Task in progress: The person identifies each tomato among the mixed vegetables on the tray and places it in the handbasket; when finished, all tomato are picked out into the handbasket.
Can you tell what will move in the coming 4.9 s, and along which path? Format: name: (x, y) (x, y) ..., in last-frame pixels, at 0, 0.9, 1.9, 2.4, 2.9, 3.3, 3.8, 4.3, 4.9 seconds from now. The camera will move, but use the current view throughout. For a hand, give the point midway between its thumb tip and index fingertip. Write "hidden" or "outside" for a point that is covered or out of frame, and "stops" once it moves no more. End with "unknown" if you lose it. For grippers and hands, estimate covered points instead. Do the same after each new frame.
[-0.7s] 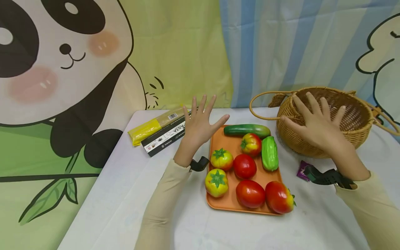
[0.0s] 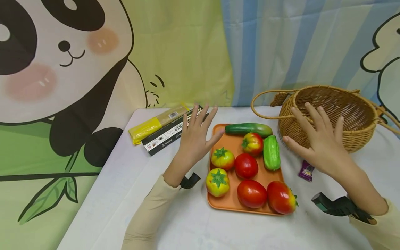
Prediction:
large red tomato with yellow top: (281, 197) (281, 197) (281, 197) (281, 197) (282, 197) (285, 191) (284, 180) (285, 168) (298, 153)
left hand: (219, 120) (211, 167) (210, 182) (210, 182) unknown
right hand: (289, 124) (284, 167) (279, 192) (280, 197) (280, 197) (284, 189) (285, 180) (288, 170) (299, 155)

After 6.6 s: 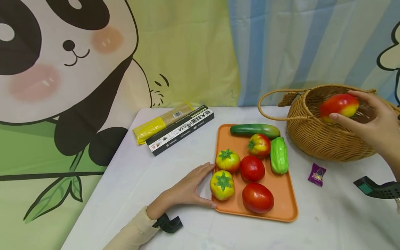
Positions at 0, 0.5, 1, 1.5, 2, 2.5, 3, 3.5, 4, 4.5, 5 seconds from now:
large red tomato with yellow top: (339, 108) (335, 108) (328, 113) (326, 116) hidden hidden hidden hidden hidden hidden hidden
right hand: (341, 102) (337, 103) (333, 110) (332, 114) (327, 114) (327, 115) (336, 108) (341, 103) (323, 107) (309, 111) (292, 125)

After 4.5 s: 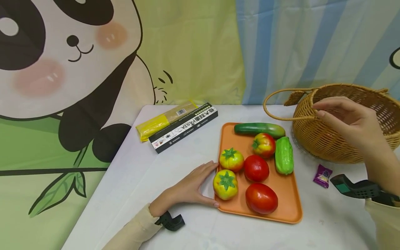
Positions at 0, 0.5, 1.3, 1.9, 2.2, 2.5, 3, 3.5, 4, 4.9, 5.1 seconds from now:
red and yellow tomato with green stem: (264, 145) (264, 145) (264, 145) (263, 145) (262, 145) (262, 145) (263, 145) (265, 143) (267, 141) (279, 135) (285, 131)
right hand: (317, 111) (298, 125) (268, 141) (260, 148) (260, 147) (260, 148) (261, 147) (263, 145) (266, 145) (281, 139) (287, 136)

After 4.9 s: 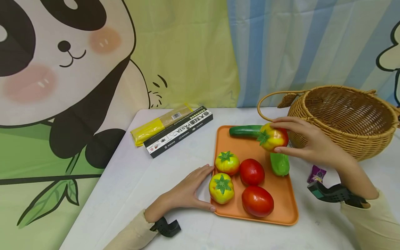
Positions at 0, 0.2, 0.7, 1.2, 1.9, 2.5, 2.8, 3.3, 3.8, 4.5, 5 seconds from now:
red and yellow tomato with green stem: (273, 137) (279, 133) (294, 122) (312, 108) (328, 103) (329, 110) (328, 112) hidden hidden (334, 128) (334, 128)
right hand: (275, 141) (281, 137) (296, 125) (318, 107) (333, 100) (329, 108) (326, 110) (321, 113) (323, 111) (338, 103) (333, 106)

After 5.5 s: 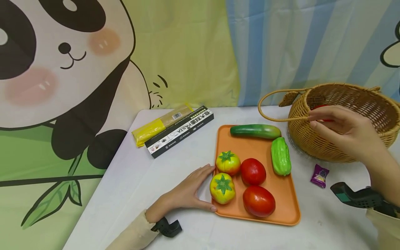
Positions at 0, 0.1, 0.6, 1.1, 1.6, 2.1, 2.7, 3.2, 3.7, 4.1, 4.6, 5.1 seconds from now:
plain red tomato: (253, 172) (253, 172) (253, 172) (253, 172) (253, 172) (253, 173) (255, 170) (262, 161) (270, 153) (283, 140) (301, 123) (321, 111)
right hand: (310, 122) (306, 125) (282, 140) (264, 153) (251, 167) (246, 173) (250, 168) (257, 161) (266, 153) (282, 140) (304, 120) (324, 105)

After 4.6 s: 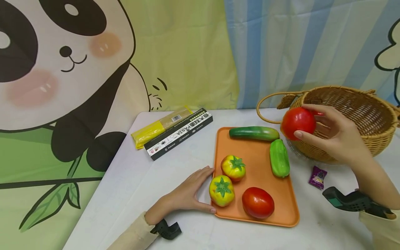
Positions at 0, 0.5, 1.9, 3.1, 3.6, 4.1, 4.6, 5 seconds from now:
plain red tomato: (298, 124) (318, 113) (333, 112) hidden hidden hidden hidden hidden
right hand: (301, 122) (321, 107) (336, 105) (327, 113) (327, 116) (329, 118) (321, 124) (301, 144)

